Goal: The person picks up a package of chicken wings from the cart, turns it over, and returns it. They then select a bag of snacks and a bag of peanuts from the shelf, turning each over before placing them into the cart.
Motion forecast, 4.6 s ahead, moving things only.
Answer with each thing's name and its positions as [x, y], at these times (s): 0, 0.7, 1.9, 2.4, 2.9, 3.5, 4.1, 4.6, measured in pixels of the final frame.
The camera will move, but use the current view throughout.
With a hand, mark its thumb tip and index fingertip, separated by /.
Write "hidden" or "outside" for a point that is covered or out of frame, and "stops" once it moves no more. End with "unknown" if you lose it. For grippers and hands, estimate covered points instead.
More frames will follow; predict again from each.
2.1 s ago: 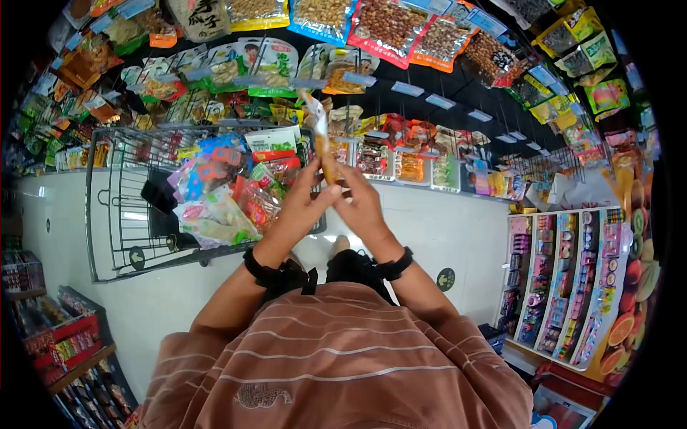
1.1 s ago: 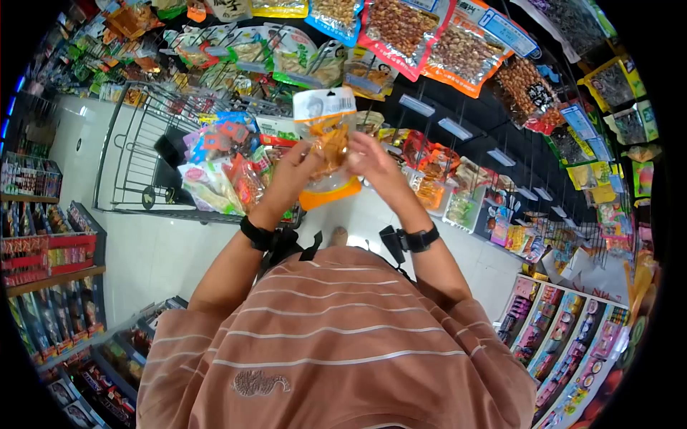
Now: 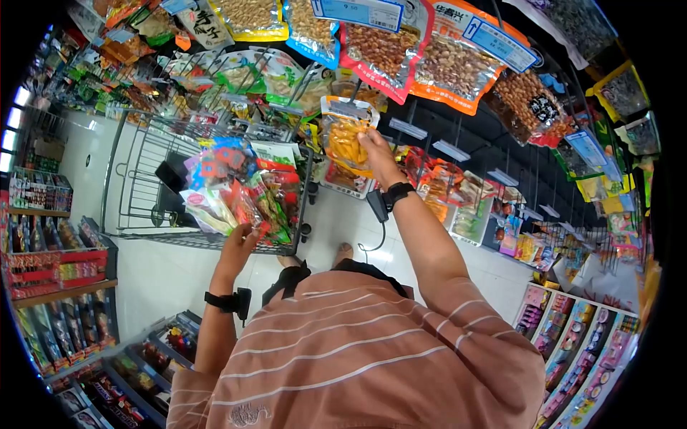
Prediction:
orange chicken wing packet: [349, 136] [347, 132] [357, 100] stops
green and white peanut and bamboo shoot bag: [216, 208] [216, 208] [216, 208] [216, 208] [206, 216] [179, 221] [245, 185] [275, 185]
left hand: [257, 232]/[253, 225] [264, 233]/[260, 229] [207, 232]/[208, 234] [188, 206]/[190, 200] [190, 214]/[193, 214] [151, 219]/[153, 217] [166, 182]/[182, 176] [229, 203]/[242, 193]
right hand: [361, 133]/[360, 129] [362, 129]/[360, 127] [370, 160]/[369, 161] [307, 194]/[309, 197] [279, 200]/[281, 204] [182, 226]/[178, 206] [239, 188]/[244, 183] [282, 195]/[282, 185]

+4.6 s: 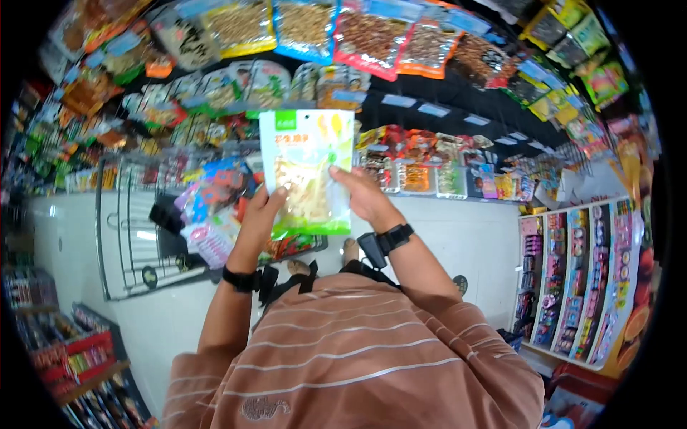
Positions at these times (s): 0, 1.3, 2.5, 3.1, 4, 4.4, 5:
green and white peanut and bamboo shoot bag: [307, 173] [351, 180] [344, 187] [349, 185] [352, 180] [352, 179] [348, 174]
left hand: [283, 190]/[287, 181] [352, 181]/[350, 181] [345, 190]/[343, 189] [353, 184]/[349, 184] [355, 176]/[354, 178] [356, 175]/[355, 177] [334, 180]/[336, 182]
right hand: [333, 168]/[323, 164] [408, 128]/[399, 124] [412, 110]/[406, 111] [412, 110]/[405, 110] [412, 109]/[405, 111] [411, 110]/[406, 110] [411, 115]/[398, 117]

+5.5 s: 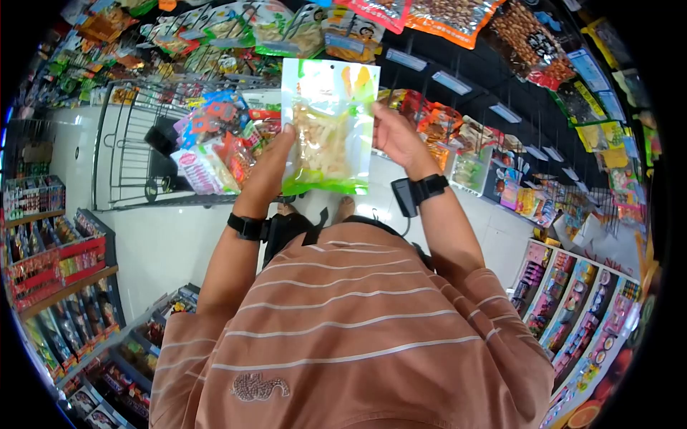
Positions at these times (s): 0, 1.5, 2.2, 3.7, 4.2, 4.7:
green and white peanut and bamboo shoot bag: [328, 127] [331, 138] [336, 138] [434, 133] [425, 143] [442, 131]
left hand: [287, 139]/[296, 132] [298, 137]/[314, 141] [301, 131]/[316, 139] [440, 147]/[428, 121] [434, 124]/[425, 131] [441, 95]/[435, 97]
right hand: [376, 105]/[358, 105] [455, 94]/[449, 92] [456, 99]/[444, 94] [447, 141]/[435, 143] [452, 148]/[454, 136] [470, 124]/[458, 123]

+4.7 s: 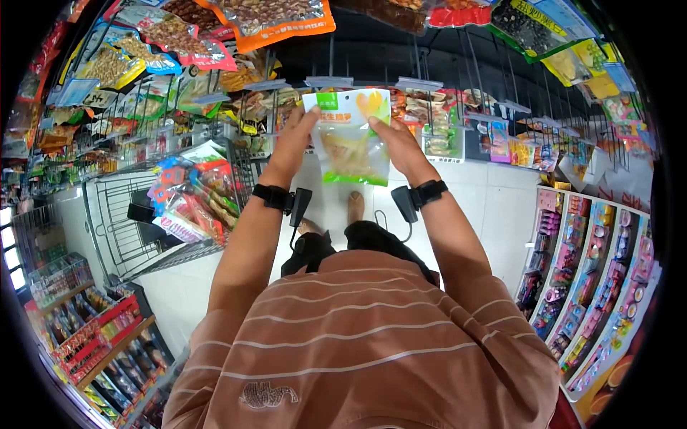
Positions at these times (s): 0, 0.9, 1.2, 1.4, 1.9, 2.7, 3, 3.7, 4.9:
green and white peanut and bamboo shoot bag: [350, 136] [345, 106] [342, 105] [341, 103] [340, 60] [346, 42] stops
left hand: [314, 108]/[321, 106] [307, 95]/[315, 96] [306, 96]/[314, 98] [309, 96]/[316, 99] [305, 106]/[313, 99] [221, 193]/[234, 185] [185, 216]/[193, 210] [179, 240]/[180, 238] [143, 252]/[144, 251]
right hand: [372, 119]/[364, 120] [361, 94]/[355, 92] [358, 91]/[351, 90] [358, 86]/[351, 88] [351, 40]/[347, 42] [358, 71]/[362, 65] [349, 134]/[348, 134] [262, 184]/[266, 181] [227, 202]/[232, 198]

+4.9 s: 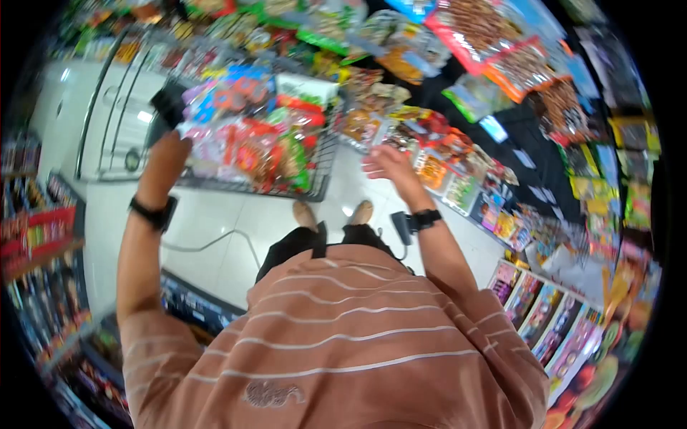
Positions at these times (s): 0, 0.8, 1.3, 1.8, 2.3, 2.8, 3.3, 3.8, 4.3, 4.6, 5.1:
green and white peanut and bamboo shoot bag: [202, 150] [409, 145] [444, 136] [450, 141] [453, 142] [449, 147] [454, 149] [453, 150] [446, 151] [423, 140] [422, 135]
left hand: [186, 149]/[187, 147] [433, 80]/[436, 58] [421, 135]/[406, 131] [431, 140]/[419, 133] [427, 137]/[413, 134] [418, 137]/[419, 146] [430, 138]/[433, 143] [420, 142]/[404, 134] [407, 140]/[403, 141] [407, 129]/[413, 136] [419, 130]/[458, 159]
right hand: [375, 153]/[369, 151] [425, 142]/[410, 139] [472, 138]/[452, 130] [480, 140]/[460, 132] [488, 142]/[465, 134] [481, 145]/[460, 137] [483, 144]/[463, 136] [499, 140]/[479, 129] [497, 130]/[479, 118] [517, 138]/[481, 117] [486, 168]/[481, 147]

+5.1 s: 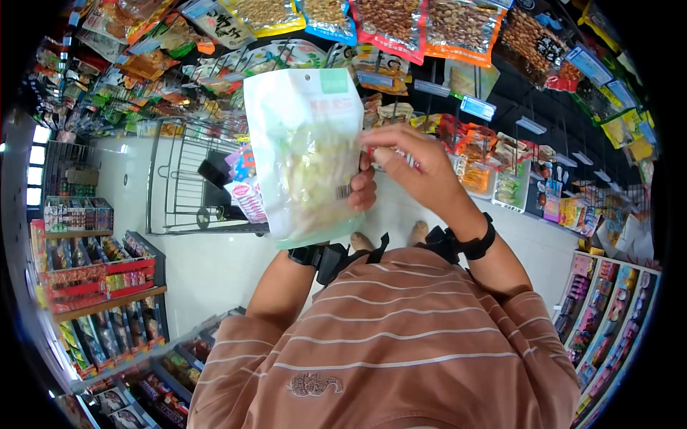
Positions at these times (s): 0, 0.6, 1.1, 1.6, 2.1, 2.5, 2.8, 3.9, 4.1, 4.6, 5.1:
green and white peanut and bamboo shoot bag: [307, 157] [304, 160] [325, 151] [350, 145] [361, 146] [366, 150] [372, 149] [442, 169] [449, 173] [474, 159] [485, 135]
left hand: [305, 153]/[361, 160] [313, 159]/[360, 176] [338, 153]/[377, 175] [363, 147]/[400, 175] [372, 148]/[410, 178] [374, 151]/[412, 179] [382, 151]/[417, 180] [410, 157]/[413, 166] [420, 162]/[419, 168] [454, 135]/[444, 126] [471, 107]/[473, 110]
right hand: [379, 158]/[370, 141] [385, 126]/[372, 116] [405, 123]/[391, 116] [430, 125]/[415, 117] [441, 127]/[426, 119] [445, 129]/[428, 121] [450, 128]/[432, 123] [479, 150]/[460, 150] [482, 152]/[468, 155] [489, 150]/[481, 156] [496, 128]/[487, 129]

